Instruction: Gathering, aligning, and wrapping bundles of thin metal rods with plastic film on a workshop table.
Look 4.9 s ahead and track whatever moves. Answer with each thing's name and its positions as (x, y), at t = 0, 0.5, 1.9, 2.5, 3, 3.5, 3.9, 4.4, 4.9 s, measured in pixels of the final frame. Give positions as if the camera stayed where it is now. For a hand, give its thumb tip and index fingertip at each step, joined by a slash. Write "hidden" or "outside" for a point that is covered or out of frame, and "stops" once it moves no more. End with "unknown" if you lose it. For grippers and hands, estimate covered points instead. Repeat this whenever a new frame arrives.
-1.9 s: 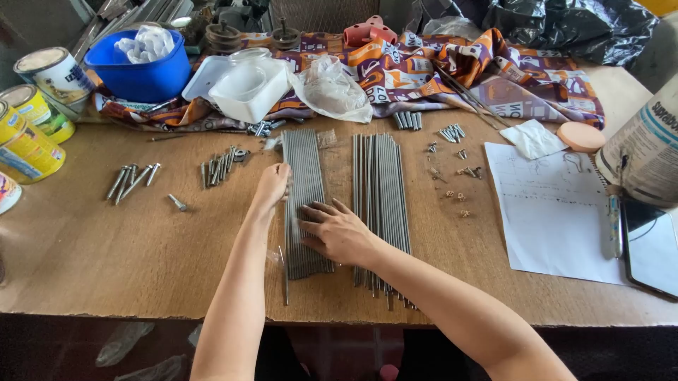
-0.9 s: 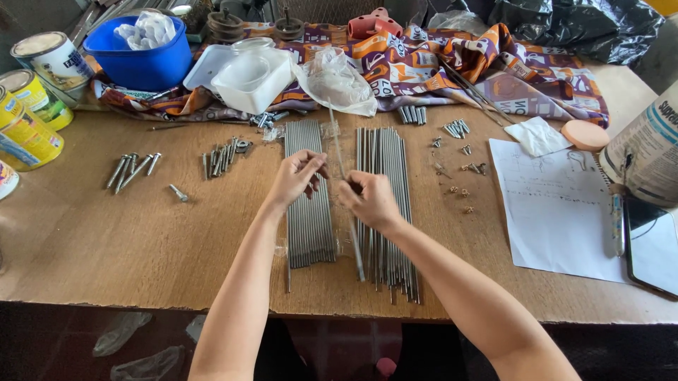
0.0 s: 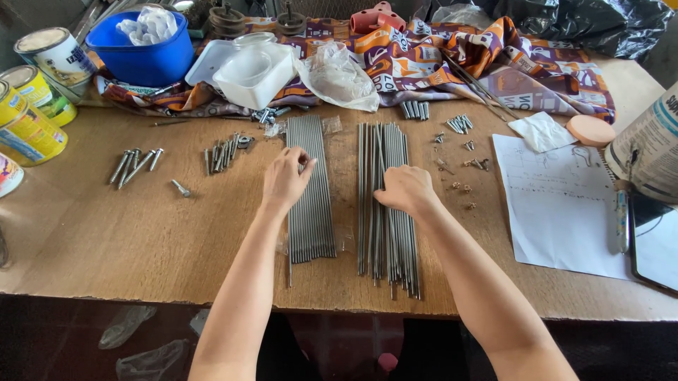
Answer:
thin gray metal rod: (289, 210) (289, 210) (368, 181) (389, 203) hidden hidden hidden hidden hidden
left hand: (313, 161)/(308, 163) (296, 213)/(285, 202) (276, 260)/(285, 247) (287, 266)/(285, 247) (334, 317)/(305, 256) stops
right hand: (380, 192)/(396, 199) (346, 189)/(356, 190) (371, 246)/(359, 245) (394, 282)/(385, 268) (323, 262)/(319, 256) (318, 249)/(309, 240) (335, 236)/(317, 230) (331, 219)/(307, 227) (317, 210)/(300, 218)

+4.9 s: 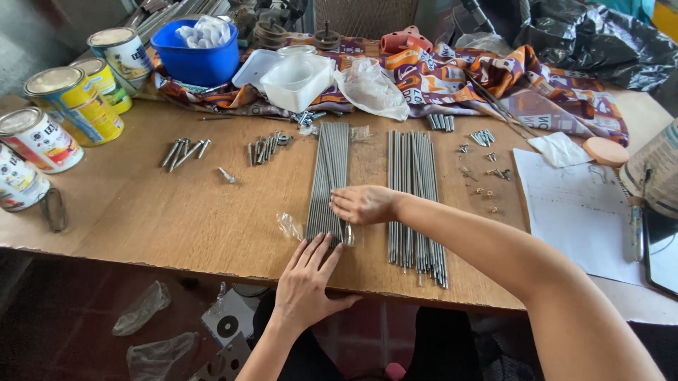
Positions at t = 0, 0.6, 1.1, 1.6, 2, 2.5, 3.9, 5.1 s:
thin gray metal rod: (336, 184) (414, 192) hidden hidden hidden hidden hidden hidden
thin gray metal rod: hidden hidden (345, 183) (345, 183) (357, 163) (417, 190) hidden hidden
thin gray metal rod: hidden hidden hidden hidden hidden (339, 183) (363, 166) hidden
left hand: (363, 298)/(340, 244) (361, 305)/(336, 242) (359, 301)/(335, 243) (360, 304)/(333, 245) (360, 303)/(336, 242) (360, 304)/(334, 241) (360, 304)/(333, 243) (360, 306)/(325, 238)
right hand: (348, 204)/(331, 209) (428, 210)/(411, 210) (353, 258)/(347, 240) (365, 263)/(343, 229) (363, 169)/(352, 178) (435, 231)/(430, 225) (372, 190)/(362, 186) (352, 261)/(356, 245)

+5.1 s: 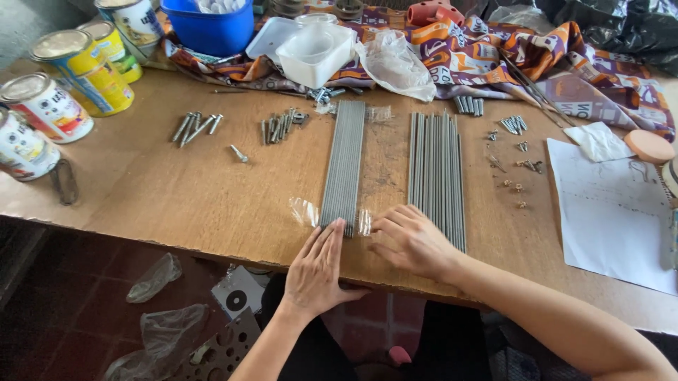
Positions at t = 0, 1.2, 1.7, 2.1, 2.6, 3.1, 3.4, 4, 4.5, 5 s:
thin gray metal rod: (360, 166) (446, 192) hidden hidden hidden hidden hidden hidden hidden hidden
thin gray metal rod: hidden (358, 165) (358, 165) (359, 168) (383, 156) (445, 194) (437, 194) hidden hidden hidden
thin gray metal rod: hidden hidden hidden hidden hidden (365, 168) (365, 168) (365, 168) (360, 164) (415, 176)
left hand: (373, 295)/(341, 224) (373, 293)/(349, 228) (374, 295)/(347, 229) (373, 292)/(345, 235) (371, 292)/(348, 231) (392, 294)/(363, 237) (390, 285)/(364, 239) (392, 283)/(357, 219) stops
right hand: (367, 250)/(372, 233) (448, 239)/(441, 225) (411, 253)/(411, 237) (349, 238)/(360, 226) (391, 172)/(364, 175) (451, 249)/(447, 227) (436, 257)/(434, 244) (364, 237)/(356, 209) (367, 227)/(357, 219) (428, 215)/(417, 201)

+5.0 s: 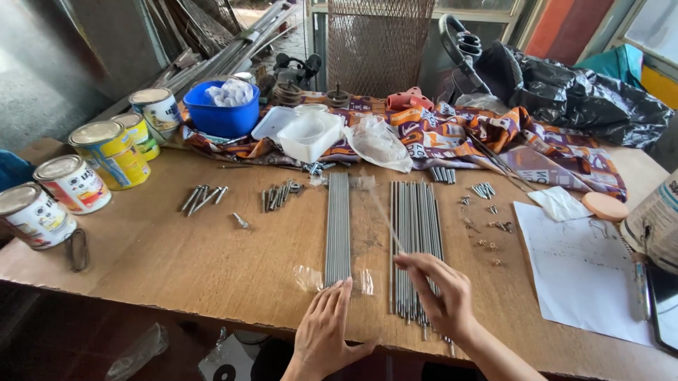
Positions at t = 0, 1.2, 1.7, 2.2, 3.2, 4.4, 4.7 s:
thin gray metal rod: (350, 229) (350, 229) (350, 229) (350, 229) (351, 229) (370, 228) (382, 226)
left hand: (380, 339)/(348, 279) (384, 342)/(338, 276) (384, 340)/(337, 276) (383, 339)/(340, 277) (380, 335)/(347, 285) (361, 308)/(349, 286) (353, 305)/(346, 284)
right hand: (408, 272)/(398, 260) (395, 310)/(395, 294) (353, 295)/(357, 267) (364, 287)/(382, 269) (362, 291)/(348, 282) (376, 266)/(374, 255) (408, 280)/(411, 269)

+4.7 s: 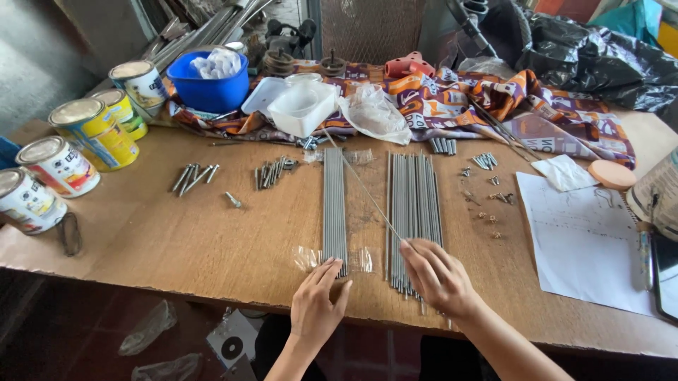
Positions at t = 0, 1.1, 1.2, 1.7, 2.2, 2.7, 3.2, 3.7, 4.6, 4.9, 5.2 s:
thin gray metal rod: hidden (343, 208) (343, 208) (343, 208) (344, 205) (344, 207) (395, 218) hidden hidden hidden hidden
thin gray metal rod: hidden hidden hidden hidden hidden hidden (342, 209) (342, 209) (340, 206) (356, 204) (399, 213)
left hand: (348, 281)/(340, 260) (348, 281)/(341, 263) (348, 281)/(341, 263) (337, 285)/(336, 258) (335, 292)/(336, 260) (343, 284)/(336, 259) (342, 279)/(337, 260) (342, 281)/(337, 260) (340, 291)/(331, 255) (337, 287)/(333, 257) (336, 288)/(335, 260)
right hand: (402, 255)/(404, 244) (385, 283)/(385, 263) (378, 277)/(375, 255) (350, 272)/(347, 257) (356, 264)/(341, 258) (354, 256)/(346, 253) (399, 253)/(398, 239) (412, 288)/(410, 271) (349, 264)/(337, 249) (364, 243)/(358, 227) (404, 240)/(400, 232)

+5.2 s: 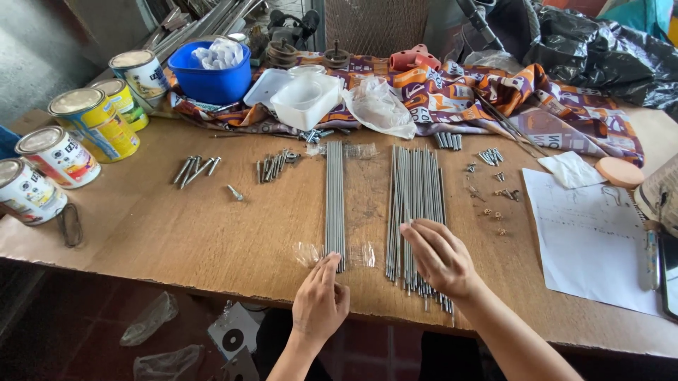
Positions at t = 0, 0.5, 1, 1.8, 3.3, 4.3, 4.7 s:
thin gray metal rod: (343, 204) (343, 204) (343, 204) (343, 201) (377, 202) hidden hidden
left hand: (339, 283)/(338, 255) (339, 283)/(338, 256) (340, 285)/(335, 252) (340, 288)/(332, 251) (338, 283)/(339, 257) (331, 281)/(320, 252) (326, 288)/(320, 254)
right hand: (409, 237)/(405, 228) (416, 288)/(414, 268) (352, 275)/(354, 256) (356, 261)/(341, 252) (383, 239)/(372, 242) (339, 271)/(340, 257) (337, 265)/(332, 256)

